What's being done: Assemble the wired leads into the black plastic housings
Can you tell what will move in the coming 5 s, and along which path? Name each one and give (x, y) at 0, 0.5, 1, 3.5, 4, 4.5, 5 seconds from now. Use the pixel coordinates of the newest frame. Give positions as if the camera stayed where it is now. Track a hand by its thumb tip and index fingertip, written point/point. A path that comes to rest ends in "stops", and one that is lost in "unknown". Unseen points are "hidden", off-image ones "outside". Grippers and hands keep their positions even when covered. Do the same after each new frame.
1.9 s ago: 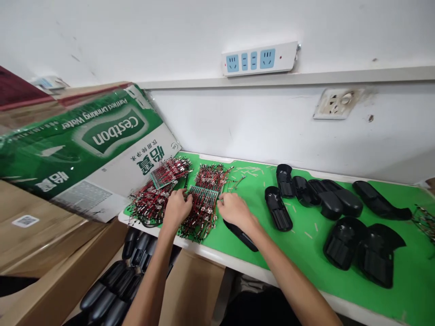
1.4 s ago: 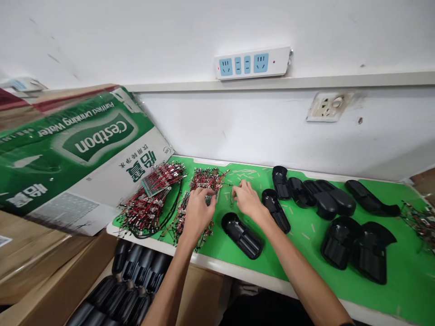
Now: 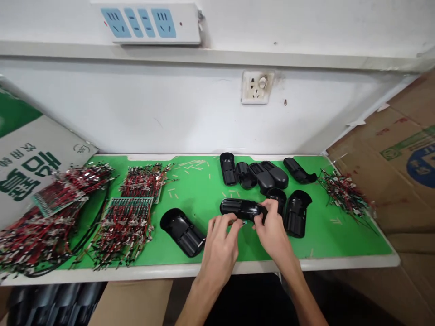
black plastic housing: (243, 210) (245, 211) (246, 210) (224, 210) (236, 200) stops
circuit board panel with red wired leads: (124, 228) (124, 228) (124, 228) (124, 228) (128, 231) (122, 232) (156, 230)
left hand: (233, 229)/(244, 224) (233, 224)/(246, 218) (238, 222)/(247, 214) (230, 228)/(236, 216) (114, 213)/(110, 215) (95, 217)/(98, 214) (131, 214)/(131, 213)
right hand: (261, 215)/(261, 207) (261, 220)/(252, 202) (262, 222)/(251, 203) (347, 248)/(357, 238) (160, 239)/(152, 223) (145, 227)/(153, 212) (183, 211)/(185, 210)

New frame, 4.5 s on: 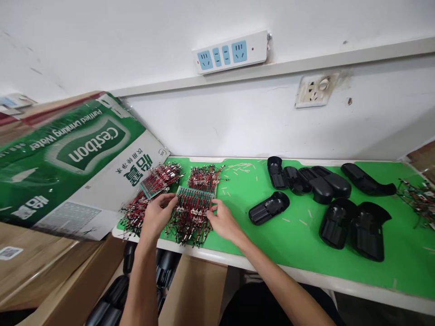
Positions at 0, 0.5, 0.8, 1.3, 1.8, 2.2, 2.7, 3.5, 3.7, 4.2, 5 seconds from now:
circuit board panel with red wired leads: (192, 214) (219, 216) (254, 224) (265, 225) (257, 221) (251, 218) (228, 211) (247, 220) (245, 219) (255, 222) (253, 221)
circuit board strip with wired leads: hidden hidden hidden hidden hidden (276, 214) (281, 219) (292, 228) stops
left hand: (178, 199)/(177, 197) (206, 199)/(204, 199) (239, 203)/(237, 204) (249, 202)/(246, 205) (248, 207)/(238, 206) (244, 205)/(233, 205) (216, 200)/(210, 199) (241, 204)/(235, 199) (239, 200)/(233, 196) (240, 201)/(236, 205) (240, 199)/(238, 201)
right hand: (208, 212)/(211, 201) (239, 203)/(239, 203) (274, 212)/(273, 213) (283, 209)/(281, 209) (264, 207)/(262, 202) (267, 200)/(268, 201) (273, 200)/(272, 201) (245, 200)/(245, 202) (244, 200)/(248, 204) (254, 203)/(254, 203) (250, 204)/(251, 202)

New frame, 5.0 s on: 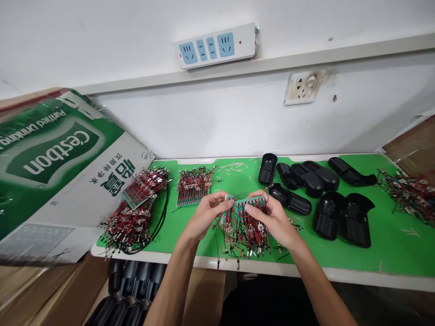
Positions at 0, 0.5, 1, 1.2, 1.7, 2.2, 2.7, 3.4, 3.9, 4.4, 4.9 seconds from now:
circuit board panel with red wired leads: (251, 224) (259, 222) (263, 220) (264, 219) (261, 221) (265, 216) (259, 217) (263, 217) (266, 215) (264, 215) (261, 217)
circuit board strip with wired leads: (228, 222) (228, 222) (228, 222) (232, 223) (231, 222) (236, 234) (234, 225) (236, 237) (238, 236) (232, 233) (233, 234)
left hand: (236, 203)/(233, 204) (238, 202)/(234, 205) (234, 200)/(231, 202) (234, 200)/(232, 203) (236, 199)/(232, 201) (252, 235)/(236, 214) (249, 220)/(228, 205) (252, 237)/(238, 213) (252, 232)/(235, 213) (249, 228)/(231, 224) (247, 228)/(234, 223)
right hand: (247, 207)/(248, 204) (252, 202)/(253, 201) (256, 199)/(258, 197) (258, 197)/(260, 193) (254, 198)/(254, 196) (259, 192)/(260, 190) (255, 199)/(255, 194) (258, 197)/(258, 193) (263, 196)/(264, 192) (260, 196)/(262, 193) (254, 197)/(256, 195)

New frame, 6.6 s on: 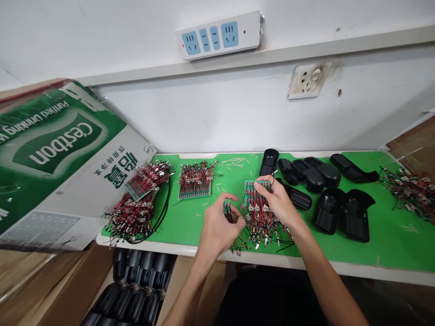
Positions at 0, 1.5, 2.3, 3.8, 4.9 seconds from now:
circuit board panel with red wired leads: (259, 210) (254, 212) (258, 210) (253, 217) (234, 214)
circuit board strip with wired leads: (232, 219) (235, 214) (227, 224) (206, 212) (206, 212)
left hand: (239, 220)/(239, 202) (239, 216)/(236, 199) (231, 230)/(237, 207) (239, 205)/(238, 195) (225, 199)/(222, 202)
right hand: (255, 184)/(256, 183) (255, 188)/(254, 185) (259, 185)/(259, 181) (247, 195)/(248, 191) (254, 195)/(248, 191)

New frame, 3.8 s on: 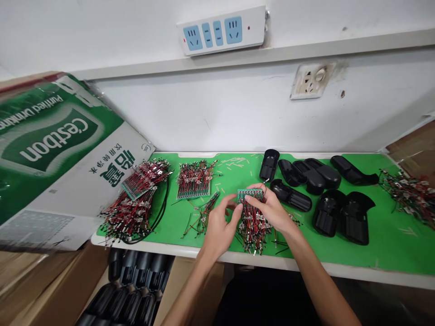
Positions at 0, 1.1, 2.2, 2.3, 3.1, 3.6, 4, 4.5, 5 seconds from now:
circuit board panel with red wired leads: (253, 219) (234, 215) (227, 209) (228, 209) (213, 208) (221, 211) (212, 206) (189, 201) (225, 212)
circuit board strip with wired leads: hidden (257, 220) (257, 210) (257, 210) (260, 212) (253, 220) (254, 220) (254, 213) (252, 222)
left hand: (239, 206)/(238, 196) (225, 200)/(222, 203) (217, 196)/(214, 201) (219, 196)/(215, 201) (201, 202)/(197, 212) (213, 204)/(205, 211) (201, 199)/(196, 205) (176, 187)/(171, 191) (225, 198)/(222, 196)
right hand: (248, 197)/(249, 192) (254, 196)/(248, 193) (255, 191)/(253, 181) (255, 190)/(253, 182) (265, 195)/(263, 187) (242, 212)/(243, 194) (244, 215)/(242, 199) (247, 195)/(247, 186) (243, 186)/(239, 179)

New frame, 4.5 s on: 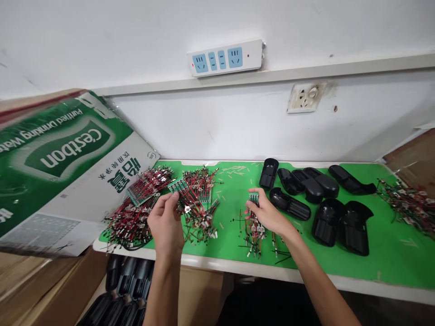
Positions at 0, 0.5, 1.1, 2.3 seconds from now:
circuit board panel with red wired leads: (192, 206) (226, 219) (228, 221) (224, 217)
circuit board strip with wired leads: (254, 220) (252, 229) (252, 229) hidden
left hand: (181, 193)/(176, 197) (226, 205)/(224, 203) (231, 206)/(228, 206) (220, 206)/(215, 201)
right hand: (247, 202)/(247, 193) (243, 194)/(240, 187) (232, 200)/(230, 201) (242, 202)/(239, 200)

